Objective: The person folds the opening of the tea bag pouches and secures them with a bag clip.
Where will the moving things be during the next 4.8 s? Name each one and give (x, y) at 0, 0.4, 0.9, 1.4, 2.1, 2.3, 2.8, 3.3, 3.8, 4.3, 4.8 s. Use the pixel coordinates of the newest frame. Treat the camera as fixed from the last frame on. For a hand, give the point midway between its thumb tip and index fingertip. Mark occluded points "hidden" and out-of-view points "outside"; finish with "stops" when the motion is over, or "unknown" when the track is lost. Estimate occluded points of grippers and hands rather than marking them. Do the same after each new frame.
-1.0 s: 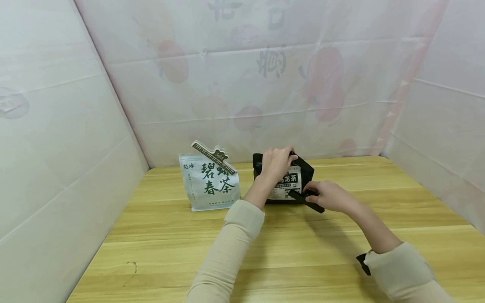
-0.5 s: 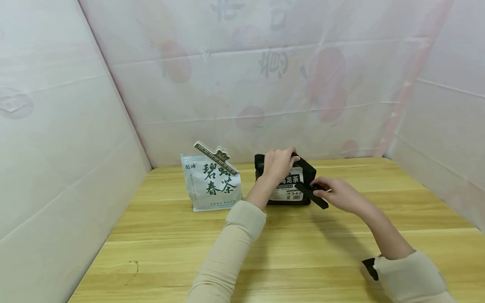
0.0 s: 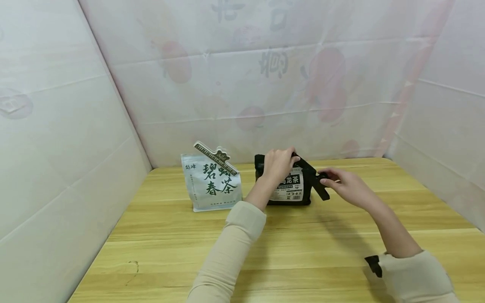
black bag clip: (320, 184) (320, 170) (321, 160) (317, 155) (313, 151) (315, 150) (314, 150) (309, 157) stops
left hand: (305, 157) (305, 157) (305, 157) (305, 157) (304, 157) (304, 157) (304, 158) (304, 158) (305, 159) (289, 156) (276, 157)
right hand: (327, 176) (333, 164) (336, 155) (332, 151) (329, 147) (330, 146) (330, 145) (325, 150) stops

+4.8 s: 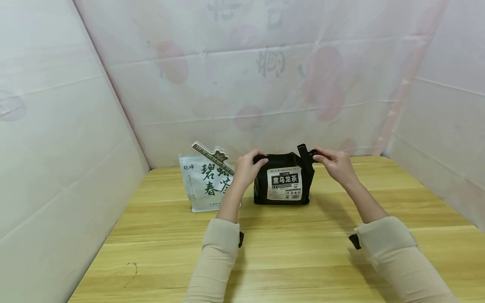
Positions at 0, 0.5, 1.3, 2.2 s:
right hand: (322, 152) (321, 153) (315, 155) (311, 155)

